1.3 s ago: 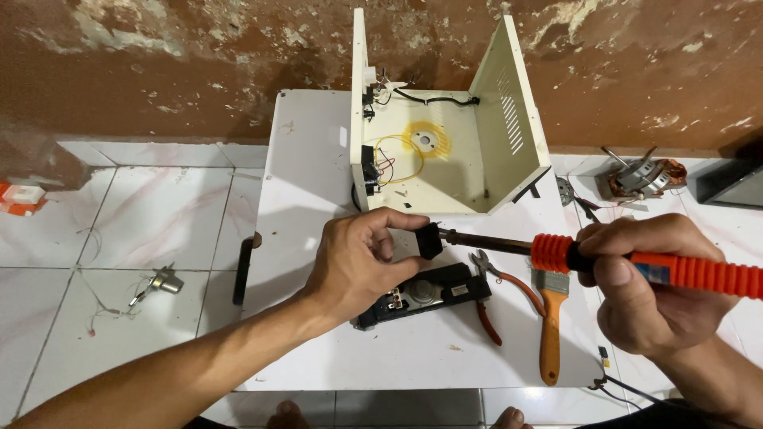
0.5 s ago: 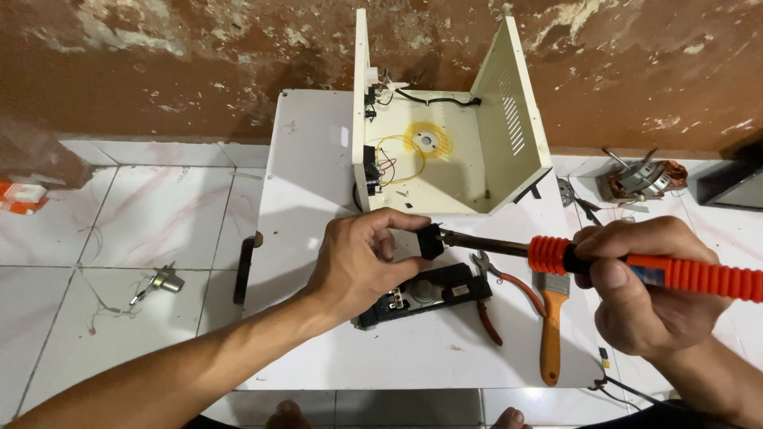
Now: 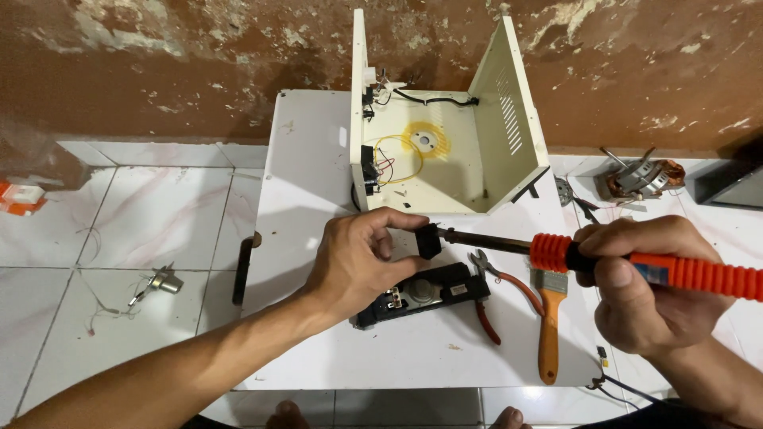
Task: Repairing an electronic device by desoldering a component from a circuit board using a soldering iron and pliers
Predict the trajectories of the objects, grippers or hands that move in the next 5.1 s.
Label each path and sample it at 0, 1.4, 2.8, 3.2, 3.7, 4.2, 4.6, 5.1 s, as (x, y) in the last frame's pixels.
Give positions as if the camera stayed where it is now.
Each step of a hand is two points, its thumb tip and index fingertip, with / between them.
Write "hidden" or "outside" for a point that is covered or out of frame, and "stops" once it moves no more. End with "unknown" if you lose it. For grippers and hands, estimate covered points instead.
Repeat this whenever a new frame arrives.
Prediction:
red-handled soldering iron: (576, 256) (577, 256) (586, 255) (583, 255) (588, 254) stops
right hand: (618, 260)/(605, 242) (617, 258)/(607, 241) (635, 256)/(618, 238) (628, 255)/(617, 237) (636, 257)/(621, 236) (644, 257)/(626, 237) (635, 252)/(621, 235) (647, 256)/(627, 238)

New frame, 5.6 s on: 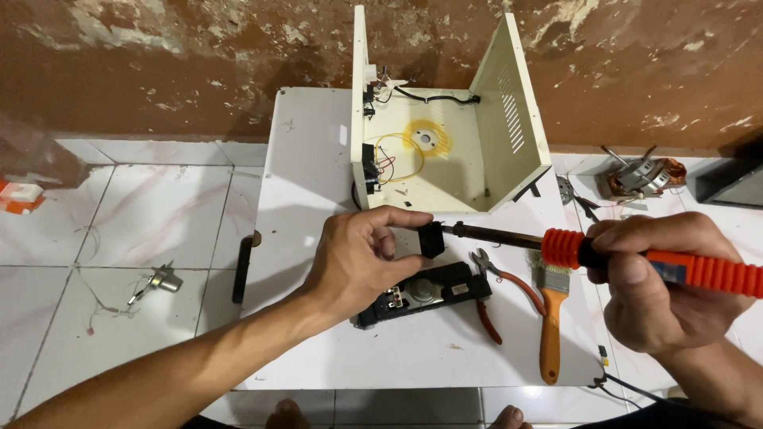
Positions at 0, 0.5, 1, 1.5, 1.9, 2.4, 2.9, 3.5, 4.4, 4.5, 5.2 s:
red-handled soldering iron: (588, 251) (590, 253) (586, 254) (586, 256) (583, 255) (586, 257) (580, 256) (619, 248) (571, 291) (568, 297) (557, 313)
small black switch component: (432, 240) (431, 239) (432, 242) (433, 242) (433, 243) (432, 240) (432, 244) (416, 237) (410, 291) (408, 292) (400, 296)
left hand: (419, 260)/(428, 225) (418, 260)/(427, 222) (421, 261)/(428, 224) (419, 261)/(429, 226) (422, 262)/(429, 226) (420, 260)/(428, 223) (425, 262)/(430, 227) (414, 258)/(422, 224) (406, 315)/(410, 274) (405, 313)/(412, 275) (394, 317)/(406, 282)
right hand: (634, 256)/(619, 236) (642, 258)/(626, 235) (631, 255)/(616, 236) (635, 257)/(618, 238) (627, 258)/(615, 239) (636, 261)/(624, 241) (621, 262)/(611, 241) (668, 250)/(650, 231) (608, 296)/(576, 286) (601, 300)/(573, 298) (593, 312)/(560, 326)

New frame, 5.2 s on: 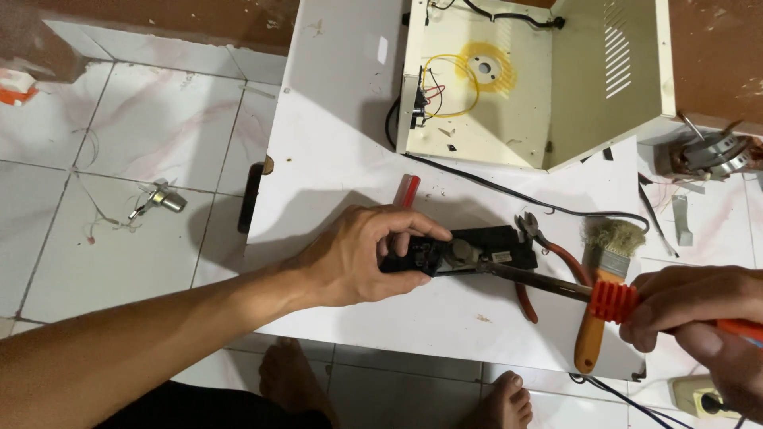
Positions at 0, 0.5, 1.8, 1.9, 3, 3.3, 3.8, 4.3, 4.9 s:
red-handled soldering iron: (639, 309) (634, 306) (622, 298) (621, 300) (625, 318) (626, 321) (671, 304) (661, 304) (657, 299)
left hand: (423, 280)/(444, 241) (435, 285)/(433, 233) (442, 282)/(434, 247) (442, 282)/(435, 245) (442, 281)/(434, 243) (441, 281)/(434, 243) (437, 281)/(432, 243) (433, 284)/(438, 246) (429, 281)/(438, 249)
right hand: (701, 319)/(635, 323) (678, 319)/(626, 336) (672, 311)/(618, 315) (667, 311)/(615, 314) (674, 328)/(624, 332) (670, 333)/(625, 336) (688, 292)/(667, 338) (710, 314)/(650, 321) (709, 312)/(651, 313)

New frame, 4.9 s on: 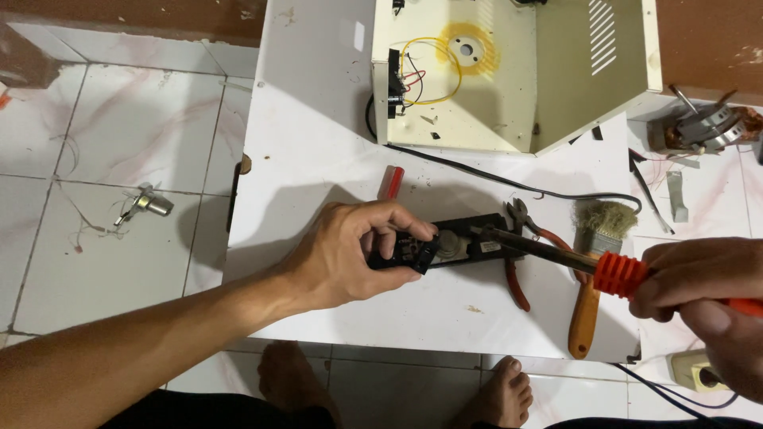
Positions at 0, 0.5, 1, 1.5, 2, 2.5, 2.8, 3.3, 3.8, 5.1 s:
red-handled soldering iron: (647, 282) (658, 269) (608, 303) (580, 303) (575, 300) (578, 297) (581, 294) (586, 288) (590, 286) (606, 278)
small black switch component: (424, 255) (425, 245) (414, 250) (412, 249) (411, 250) (412, 249) (413, 249) (410, 250) stops
left hand: (415, 275)/(421, 241) (413, 271)/(427, 223) (412, 274)/(428, 239) (405, 275)/(424, 226) (402, 276)/(424, 219) (402, 276)/(424, 217) (402, 274)/(425, 216) (399, 274)/(424, 218) (396, 274)/(422, 219) (389, 275)/(418, 222)
right hand: (699, 294)/(641, 297) (725, 298)/(661, 272) (643, 310)/(595, 320) (614, 314)/(576, 321) (608, 310)/(572, 317) (612, 299)/(574, 310) (614, 297)/(575, 307) (614, 293)/(578, 302) (621, 295)/(581, 301) (647, 282)/(598, 288)

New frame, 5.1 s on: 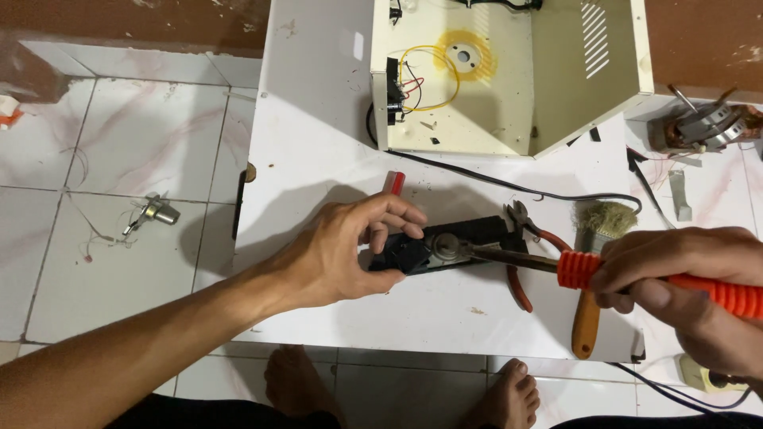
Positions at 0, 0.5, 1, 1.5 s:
red-handled soldering iron: (604, 275) (609, 280) (591, 288) (584, 288)
left hand: (393, 278)/(420, 225) (406, 271)/(413, 217) (412, 267)/(414, 223) (412, 266)/(411, 223)
right hand: (644, 279)/(597, 286) (649, 286)/(604, 296) (629, 295)/(586, 304) (613, 297)/(577, 300)

